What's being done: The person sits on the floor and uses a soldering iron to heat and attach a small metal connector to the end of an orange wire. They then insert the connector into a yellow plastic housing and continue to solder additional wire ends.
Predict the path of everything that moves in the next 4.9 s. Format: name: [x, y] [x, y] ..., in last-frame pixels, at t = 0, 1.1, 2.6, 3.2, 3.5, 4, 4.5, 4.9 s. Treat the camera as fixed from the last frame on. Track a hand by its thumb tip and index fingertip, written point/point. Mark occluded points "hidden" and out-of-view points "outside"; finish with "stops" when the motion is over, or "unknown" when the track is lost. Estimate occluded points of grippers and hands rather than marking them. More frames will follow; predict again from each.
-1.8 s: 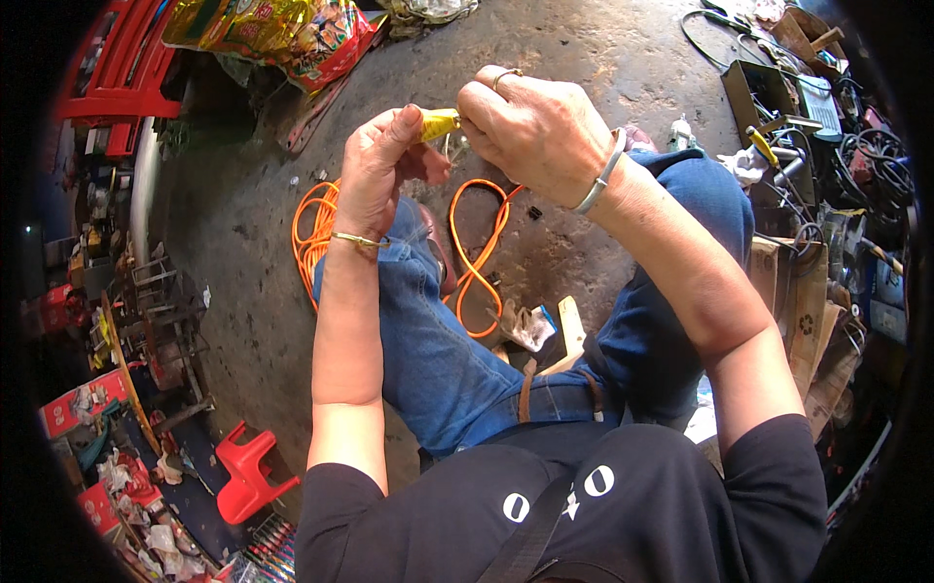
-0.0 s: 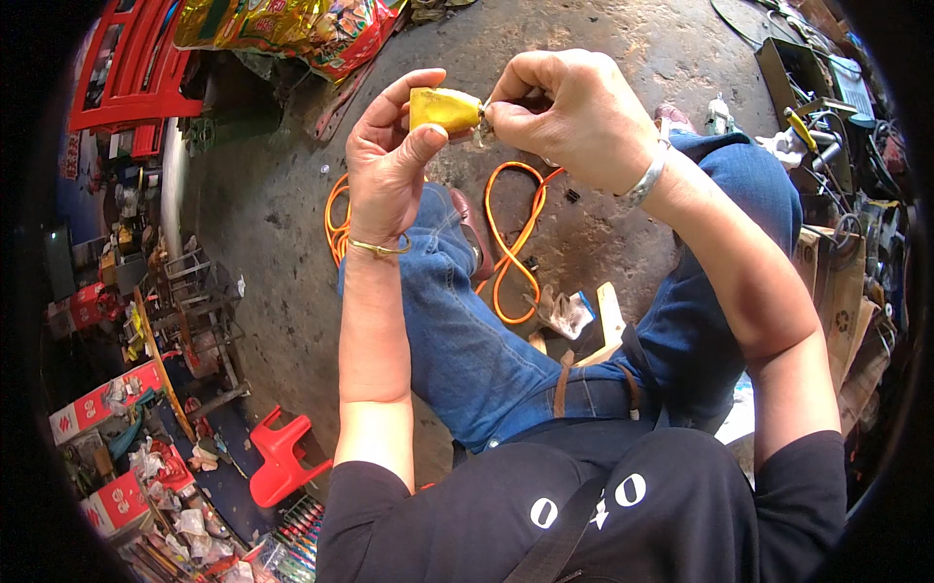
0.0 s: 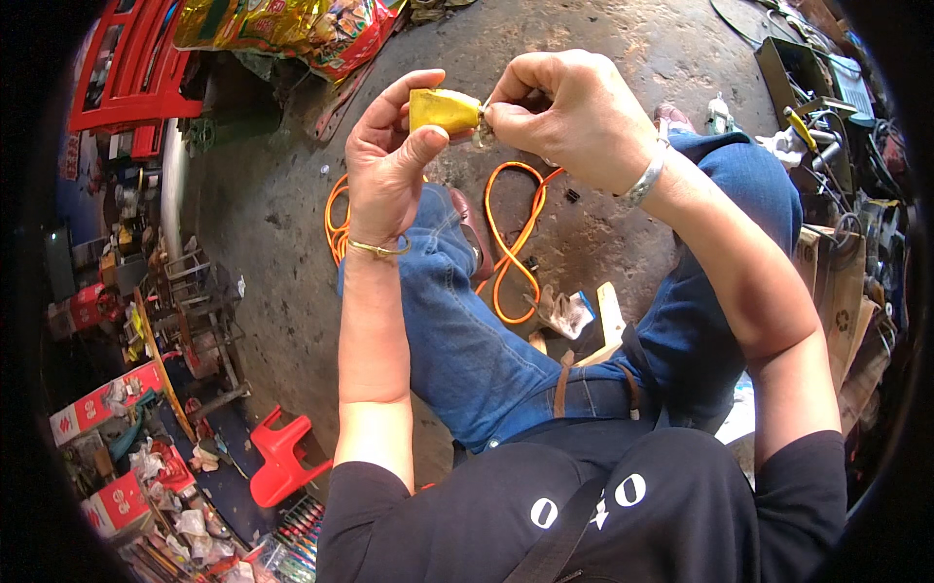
yellow plastic plug housing: [442, 111] [438, 115] [449, 116] [451, 113] [453, 115] [461, 128] stops
left hand: [443, 130]/[434, 73] [428, 131]/[435, 82] [435, 118]/[449, 92] [444, 122]/[442, 89] [441, 120]/[444, 95] [436, 127]/[455, 109] stops
right hand: [493, 113]/[502, 108] [482, 113]/[493, 114] [492, 126]/[494, 107] [491, 117]/[501, 113] [504, 112]/[500, 97] [504, 133]/[506, 117] [518, 138]/[526, 127] [516, 145]/[525, 134]

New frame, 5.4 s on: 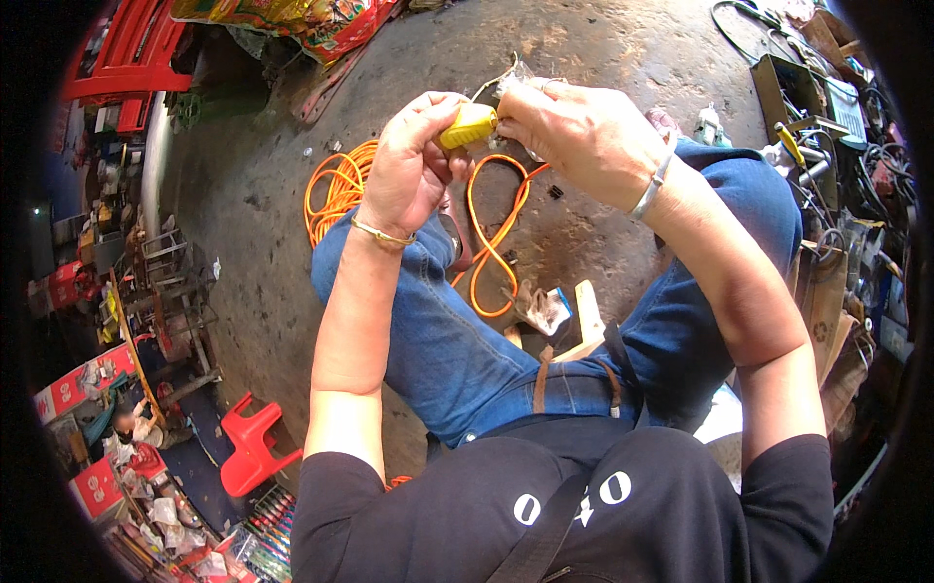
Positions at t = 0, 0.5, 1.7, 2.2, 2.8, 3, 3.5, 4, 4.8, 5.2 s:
yellow plastic plug housing: [468, 127] [463, 133] [488, 123] [489, 121] [462, 154] [506, 180] [458, 179] [449, 168] [455, 111] [438, 107]
orange extension cord: [521, 197] [515, 204] [534, 183] [579, 221] [585, 170] [552, 156] [496, 197] [475, 194] [493, 179] [494, 194]
long yellow-handled screwdriver: [644, 222] [644, 222] [644, 222] [644, 222] [644, 222] [644, 222] [644, 222] [637, 130] [621, 51] outside
left hand: [440, 100]/[461, 100] [445, 103]/[466, 128] [468, 91]/[483, 98] [468, 99]/[474, 100] [456, 110]/[475, 118] [509, 127]/[526, 97] [463, 125]/[484, 121] [441, 122]/[456, 124] [439, 75]/[446, 68] [417, 76]/[423, 69]
right hand: [519, 134]/[522, 115] [499, 148]/[515, 142] [523, 143]/[539, 133] [519, 129]/[517, 151] [560, 77]/[536, 89] [525, 67]/[505, 67] [516, 77]/[504, 70] [665, 215]/[668, 214] [621, 53]/[605, 46] outside

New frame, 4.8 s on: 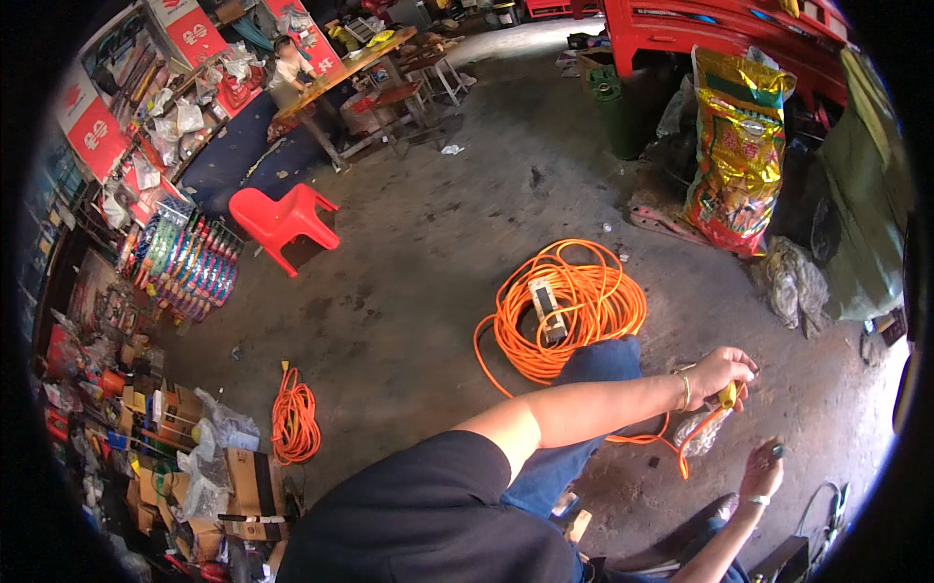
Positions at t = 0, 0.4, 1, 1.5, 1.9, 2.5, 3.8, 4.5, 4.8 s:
yellow plastic plug housing: [727, 394] [729, 383] [721, 389] [720, 386] [721, 384] [717, 383] [710, 376] stops
orange extension cord: [689, 437] [682, 444] [708, 433] [706, 433] [708, 432] [710, 430] [703, 429] stops
long yellow-handled screwdriver: [775, 452] [842, 436] [824, 463] [822, 458] [817, 459] [813, 455] [817, 438] stops
left hand: [749, 375]/[751, 374] [746, 361]/[749, 361] [747, 369]/[749, 380] [746, 366]/[748, 378] [746, 362]/[745, 377] [747, 360]/[748, 369] [735, 353]/[738, 363] stops
right hand: [774, 454]/[774, 439] [845, 440]/[847, 426] [843, 489]/[841, 467] [840, 481]/[840, 460] [836, 488]/[841, 457] [834, 481]/[829, 450] [831, 469]/[844, 448] [833, 475]/[854, 452] [835, 473]/[860, 447]

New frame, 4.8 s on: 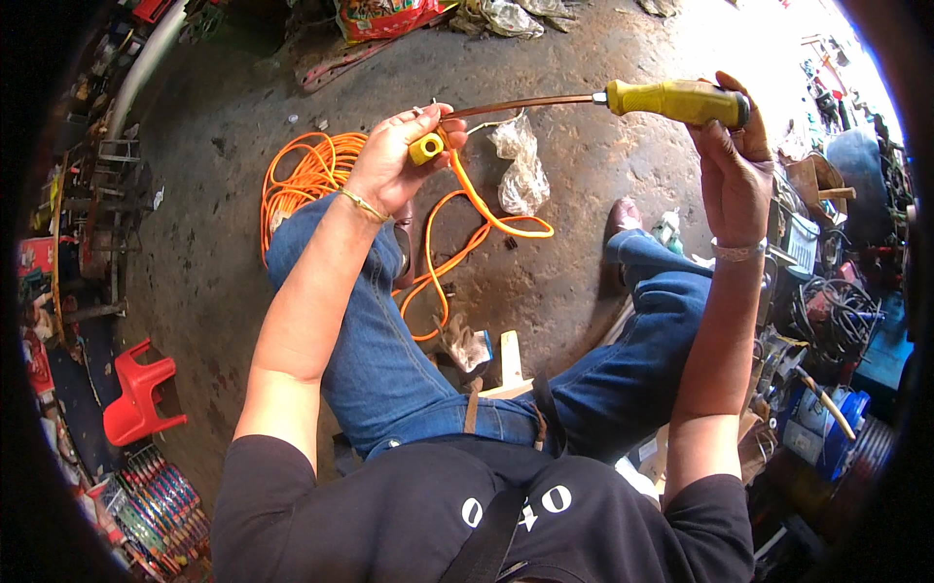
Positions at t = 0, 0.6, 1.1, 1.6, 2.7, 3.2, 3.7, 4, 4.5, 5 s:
yellow plastic plug housing: [426, 147] [429, 150] [428, 145] [434, 149] [433, 148] [437, 145] [436, 149] [435, 151] [442, 155] [442, 157]
long yellow-handled screwdriver: [619, 98] [621, 97] [620, 96] [626, 96] [618, 99] [626, 97] [629, 106] [626, 99] [635, 99] [638, 110]
left hand: [429, 108]/[447, 110] [433, 110]/[451, 113] [429, 105]/[450, 109] [437, 108]/[455, 112] [435, 108]/[458, 111] [440, 111]/[461, 112] [436, 111]/[458, 113] [438, 111]/[460, 113] [446, 116]/[467, 116] [447, 116]/[470, 119]
right hand: [711, 117]/[721, 70] [728, 119]/[727, 70] [717, 122]/[719, 78] [726, 118]/[725, 76] [724, 121]/[721, 78] [719, 115]/[716, 81] stops

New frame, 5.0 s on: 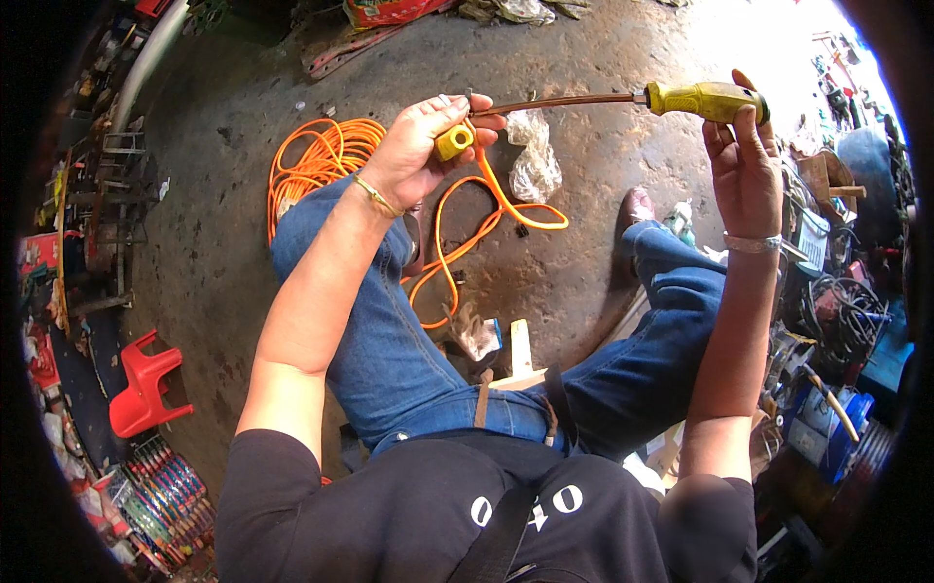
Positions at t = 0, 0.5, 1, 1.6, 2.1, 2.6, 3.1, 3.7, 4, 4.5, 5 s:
yellow plastic plug housing: [454, 141] [442, 136] [459, 144] [472, 145] [498, 156] [486, 155] [474, 152] [492, 176] stops
orange extension cord: [499, 194] [497, 192] [501, 195] [510, 196] [533, 194] [562, 185] [576, 189] [560, 195] [553, 195] [534, 205] [538, 209]
long yellow-handled screwdriver: [655, 98] [643, 94] [663, 103] [649, 206] [579, 237] [597, 222] [610, 225] [615, 226] [692, 167] [712, 135] [703, 134]
left hand: [459, 99]/[482, 103] [447, 95]/[472, 98] [467, 99]/[492, 104] [478, 101]/[496, 102] [503, 104]/[518, 103] [501, 111]/[515, 106] [491, 115]/[507, 110] [517, 132]/[521, 134] [506, 124]/[506, 136] [514, 135]/[524, 139] [516, 136]/[517, 145]
right hand: [737, 114]/[732, 77] [735, 113]/[733, 78] [743, 110]/[736, 77] [638, 130]/[634, 126] [523, 140]/[531, 135] [555, 128]/[560, 131] [571, 135]/[576, 139] [573, 131]/[579, 134] [787, 99]/[771, 97] [819, 112]/[808, 106] [806, 105]/[802, 92]

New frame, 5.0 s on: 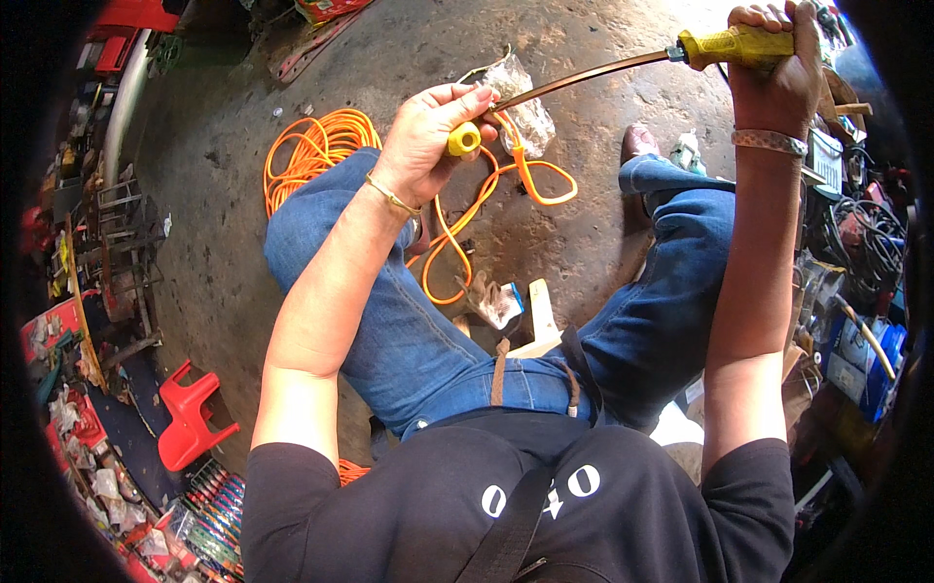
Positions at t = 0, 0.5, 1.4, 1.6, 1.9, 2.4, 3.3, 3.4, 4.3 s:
yellow plastic plug housing: [463, 138] [463, 141] [441, 130] [430, 124] [420, 120] [426, 120] [422, 129] [415, 126] [397, 137]
orange extension cord: [521, 163] [522, 164] [504, 156] [487, 152] [482, 151] [485, 152] [484, 154] [479, 155] [455, 170]
long yellow-handled screwdriver: [689, 51] [693, 51] [646, 23] [631, 20] [619, 20] [621, 15] [597, 36] [590, 35] [590, 81]
left hand: [481, 90]/[484, 100] [482, 93]/[492, 100] [444, 78]/[455, 90] [429, 74]/[440, 84] [416, 72]/[430, 78] [422, 71]/[433, 79] [417, 83]/[425, 91] [409, 81]/[419, 90] [394, 90]/[399, 97]
right hand: [795, 7]/outside [802, 11]/[789, 1] outside outside [734, 5]/outside [743, 39]/outside [695, 5]/outside [695, 6]/outside [708, 100]/[699, 61]

